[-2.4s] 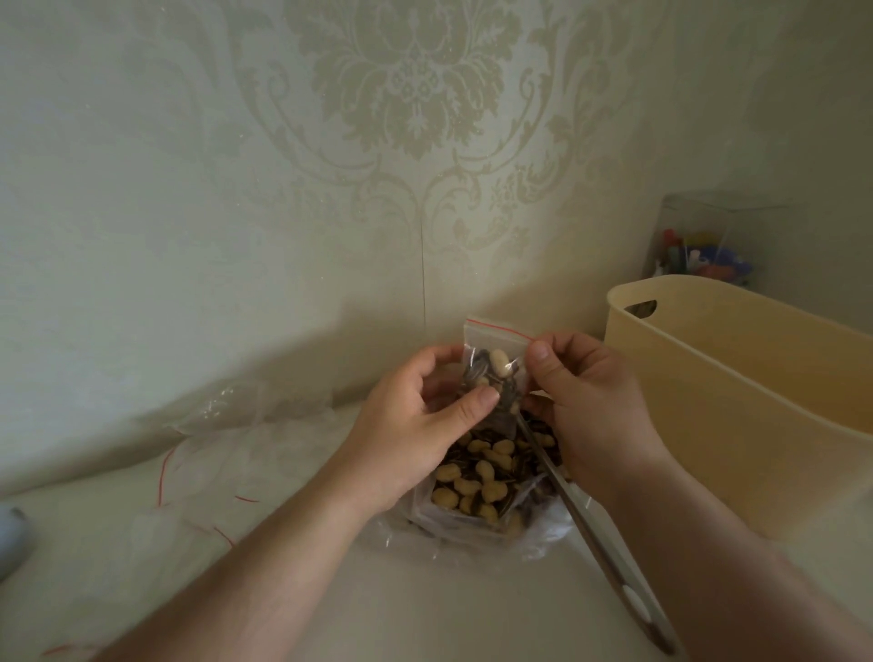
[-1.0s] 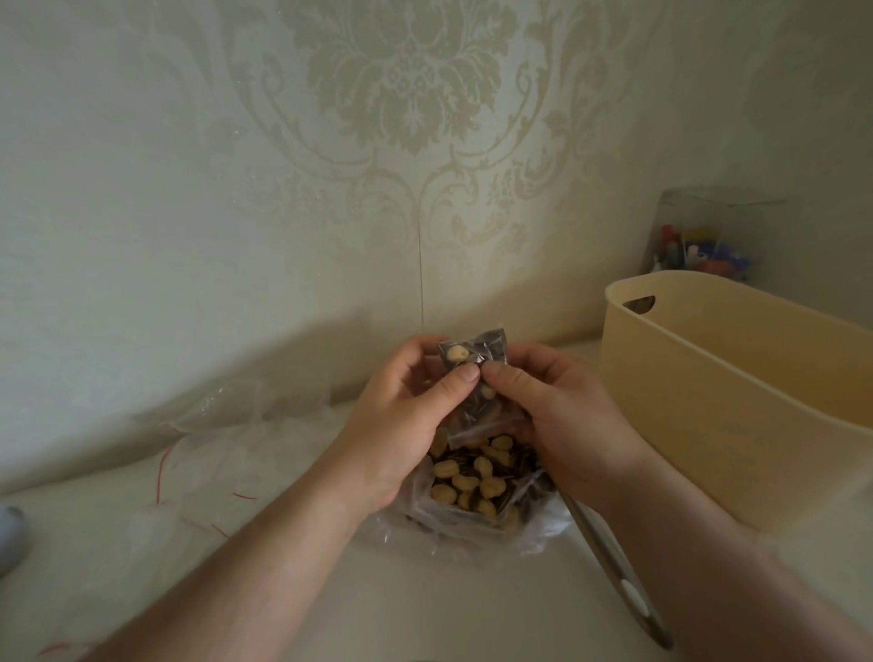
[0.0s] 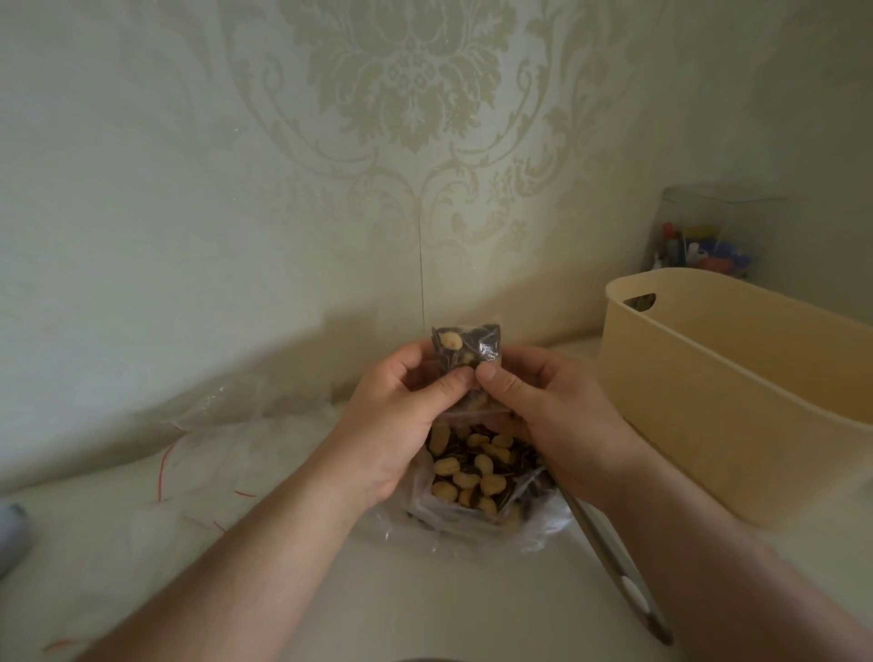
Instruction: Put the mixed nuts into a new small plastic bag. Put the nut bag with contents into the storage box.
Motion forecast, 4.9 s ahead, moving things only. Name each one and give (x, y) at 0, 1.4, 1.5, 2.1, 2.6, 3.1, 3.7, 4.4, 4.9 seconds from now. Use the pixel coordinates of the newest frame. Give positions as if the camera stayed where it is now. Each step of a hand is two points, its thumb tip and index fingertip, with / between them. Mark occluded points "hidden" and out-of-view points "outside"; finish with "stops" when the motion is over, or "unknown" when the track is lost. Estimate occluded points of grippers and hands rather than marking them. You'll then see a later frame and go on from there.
small zip bag of mostly dark seeds and nuts: (468, 360) (533, 278) (577, 251) (738, 356) (711, 385) (703, 380) hidden hidden hidden
cream plastic storage box: (743, 388) (743, 388) (743, 388) (752, 403) (803, 406) (816, 404) (755, 388) stops
left hand: (472, 372)/(470, 352) (533, 260)/(536, 274) (539, 204)/(576, 248) (672, 338)/(680, 290) (701, 350)/(692, 276) (701, 355)/(694, 280) (647, 335)/(640, 297) (306, 482)/(338, 472) (315, 507)/(337, 465)
right hand: (484, 369)/(471, 357) (557, 257)/(531, 257) (613, 213)/(582, 221) (750, 326)/(771, 339) (753, 427)/(727, 417) (739, 423)/(730, 407) (691, 364)/(697, 384) (486, 404)/(483, 410) (488, 416)/(485, 420)

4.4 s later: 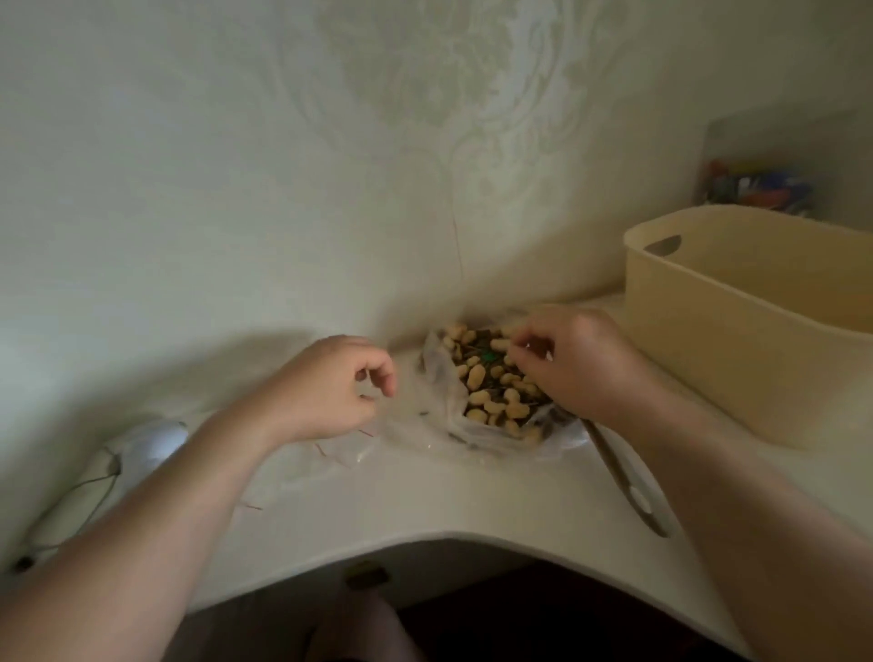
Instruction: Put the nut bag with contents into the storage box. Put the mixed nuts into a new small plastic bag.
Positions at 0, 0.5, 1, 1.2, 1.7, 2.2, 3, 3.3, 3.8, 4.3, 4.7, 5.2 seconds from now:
small clear zip bag with red seal: hidden hidden (345, 372) (429, 311) (504, 316) (501, 325) (499, 339) (497, 339) (502, 342) (470, 330) (468, 353) (458, 353)
long-handled metal spoon: (597, 440) (597, 440) (597, 440) (597, 440) (597, 440) (597, 440) (597, 440) (597, 440) (597, 440) (582, 427) (575, 325) (580, 294)
left hand: (368, 407)/(390, 399) (377, 427)/(391, 396) (352, 348)/(359, 347) (413, 292)/(414, 262) (503, 318)/(495, 289) (494, 321)/(498, 295) (528, 366)/(515, 305) (520, 356)/(503, 315) (535, 367)/(514, 297) (512, 356)/(488, 293) (506, 386)/(497, 330) (492, 376)/(480, 333)
right hand: (510, 344)/(509, 351) (512, 354)/(510, 359) (511, 352)/(507, 359) (505, 339)/(498, 336) (517, 318)/(512, 317) (515, 329)/(518, 327) (521, 330)/(526, 323) (509, 313)/(508, 351) (515, 310)/(526, 328) (587, 427)/(555, 412) (559, 327)/(542, 322) (571, 290)/(593, 322)

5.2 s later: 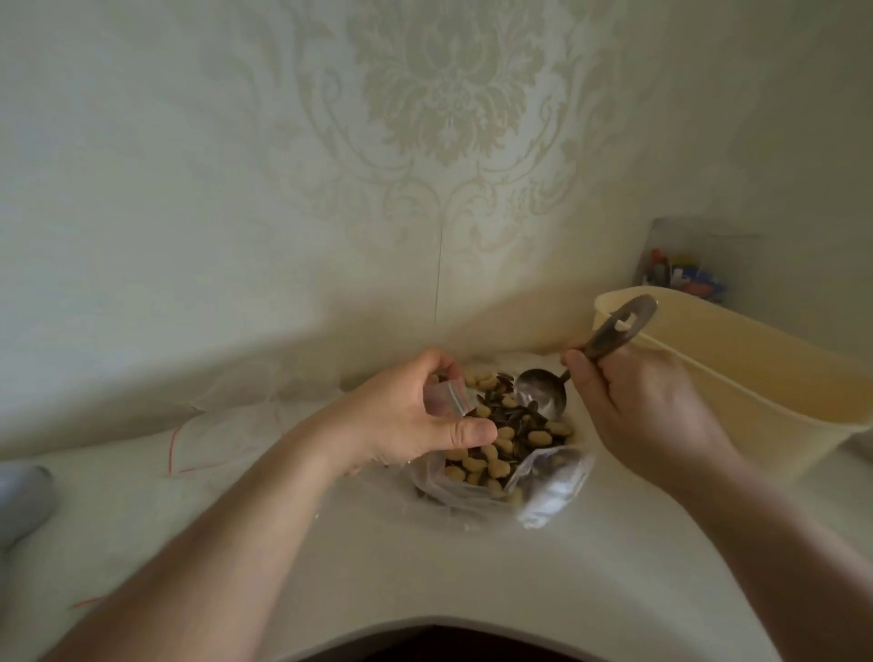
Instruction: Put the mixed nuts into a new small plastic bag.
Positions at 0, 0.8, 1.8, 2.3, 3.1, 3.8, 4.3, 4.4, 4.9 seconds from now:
small clear zip bag with red seal: (447, 401) (439, 369) (494, 388) (485, 383) (477, 384) (460, 370) (420, 366) (417, 371) (398, 380)
long-handled metal spoon: (584, 355) (587, 348) (640, 310) (603, 342) (587, 358) (615, 341) (566, 354) (559, 358) (579, 350)
left hand: (494, 432)/(467, 381) (497, 371)/(465, 338) (535, 403)/(509, 371) (528, 395)/(496, 387) (511, 392)/(485, 374) (497, 369)/(476, 331) (457, 340)/(431, 315) (457, 347)/(433, 326) (443, 354)/(424, 326)
right hand: (576, 350)/(582, 383) (569, 345)/(553, 377) (621, 301)/(602, 332) (583, 325)/(569, 342) (565, 340)/(551, 345) (593, 322)/(573, 321) (547, 350)/(532, 373) (542, 352)/(528, 374) (560, 344)/(540, 359)

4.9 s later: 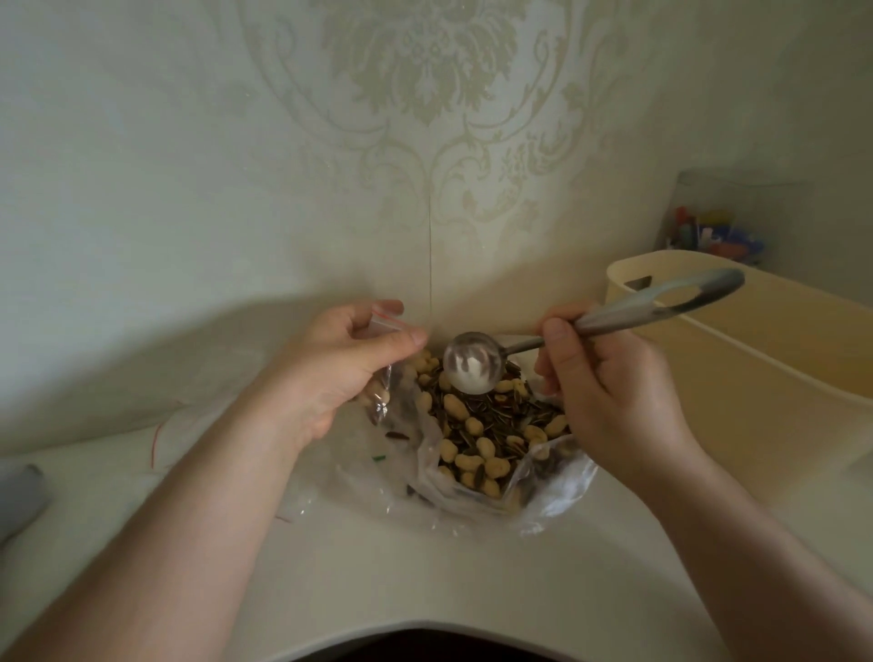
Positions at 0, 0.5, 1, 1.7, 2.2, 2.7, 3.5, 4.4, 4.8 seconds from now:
small clear zip bag with red seal: (383, 366) (381, 344) (372, 337) (411, 348) (415, 362) (399, 389) stops
long-handled metal spoon: (578, 326) (551, 434) (546, 438) (539, 444) (553, 463) (517, 313) (541, 322) (575, 311) (570, 314)
left hand: (430, 337)/(413, 306) (404, 333)/(379, 288) (398, 332)/(359, 297) (447, 364)/(407, 301) (443, 369)/(420, 324) (428, 383)/(422, 357) (443, 376)/(434, 346) (436, 372)/(423, 341) (439, 372)/(427, 348)
right hand: (560, 320)/(537, 338) (539, 419)/(495, 403) (379, 434)/(400, 433) (438, 289)/(429, 269) (579, 508)/(540, 487) (526, 309)/(510, 307) (549, 316)/(528, 319) (573, 301)/(551, 319) (565, 304)/(547, 322)

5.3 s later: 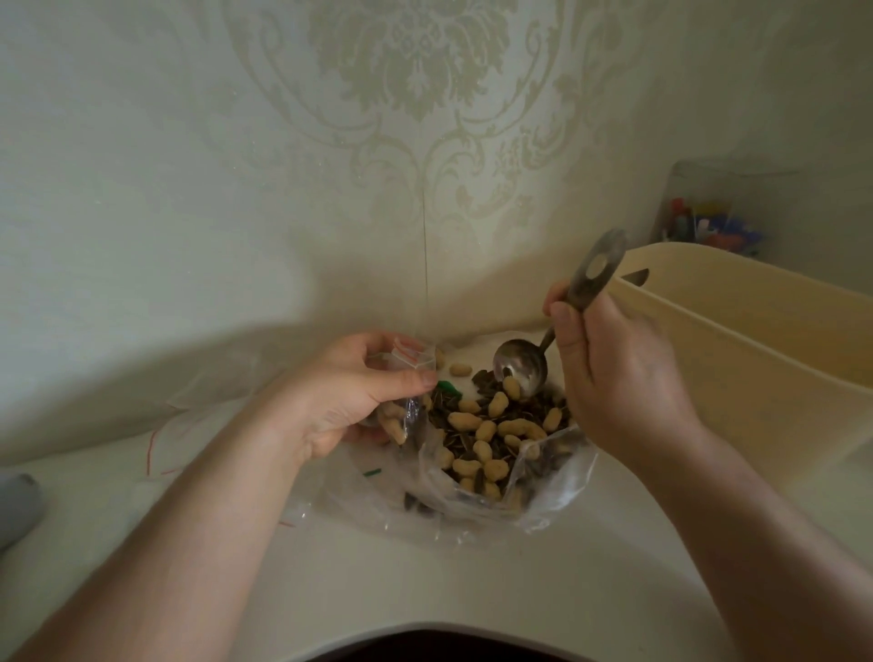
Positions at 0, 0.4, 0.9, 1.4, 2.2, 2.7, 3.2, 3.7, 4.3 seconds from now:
small clear zip bag with red seal: (404, 396) (409, 396) (406, 393) (397, 377) (466, 356) (454, 359) (453, 360) (451, 365) (431, 362)
long-handled metal spoon: (565, 313) (541, 321) (585, 315) (586, 309) (642, 245) (554, 286) (532, 315) (556, 313) (542, 354)
left hand: (442, 383)/(432, 353) (445, 383)/(435, 358) (442, 387)/(434, 357) (431, 366)/(422, 328) (499, 370)/(464, 320) (499, 366)/(451, 321) (493, 366)/(455, 330) (480, 356)/(428, 301) (397, 309)/(400, 281)
right hand: (566, 297)/(552, 311) (536, 312)/(523, 333) (574, 301)/(559, 331) (572, 299)/(557, 321) (626, 235)/(609, 244) (547, 283)/(539, 285) (526, 310)/(523, 310) (559, 298)/(544, 292) (524, 364)/(515, 372)

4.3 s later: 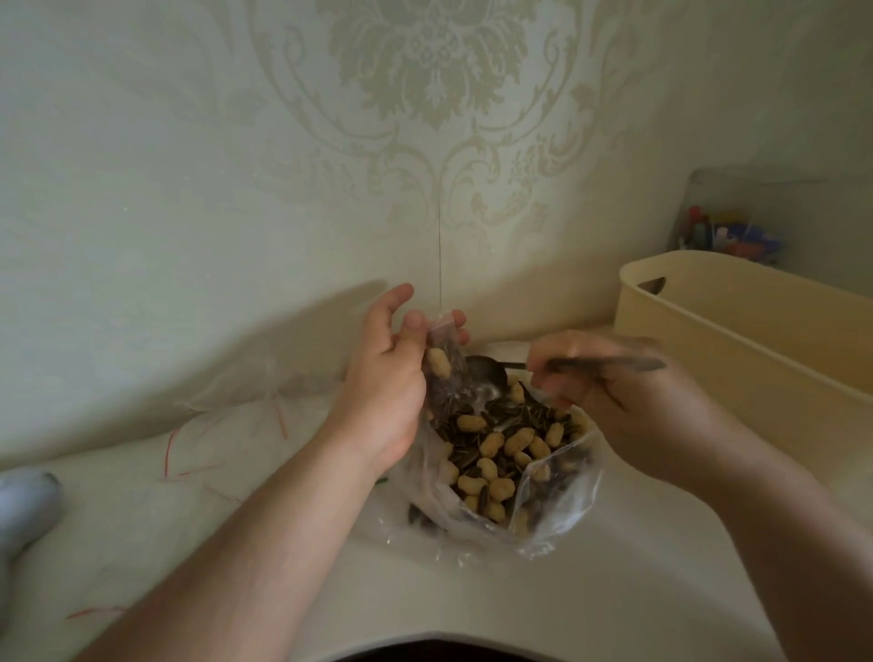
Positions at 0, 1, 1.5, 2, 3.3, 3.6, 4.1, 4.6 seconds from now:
small clear zip bag with red seal: (445, 369) (509, 340) (478, 347) (497, 359) (510, 370) (508, 367) (505, 366) (500, 377)
long-handled metal spoon: (559, 364) (595, 500) stops
left hand: (412, 316)/(415, 288) (476, 306)/(506, 297) (510, 362)/(502, 322) (533, 399)/(515, 346) (528, 370)/(513, 327) (527, 371)/(519, 337) (489, 329)/(497, 328) (468, 339)/(480, 343)
right hand: (540, 374)/(531, 382) (518, 342)/(502, 323) (543, 324)/(517, 331) (499, 360)/(503, 337) (526, 337)/(536, 313) (536, 328)/(554, 288) (532, 327)/(520, 339) (535, 354)/(524, 351)

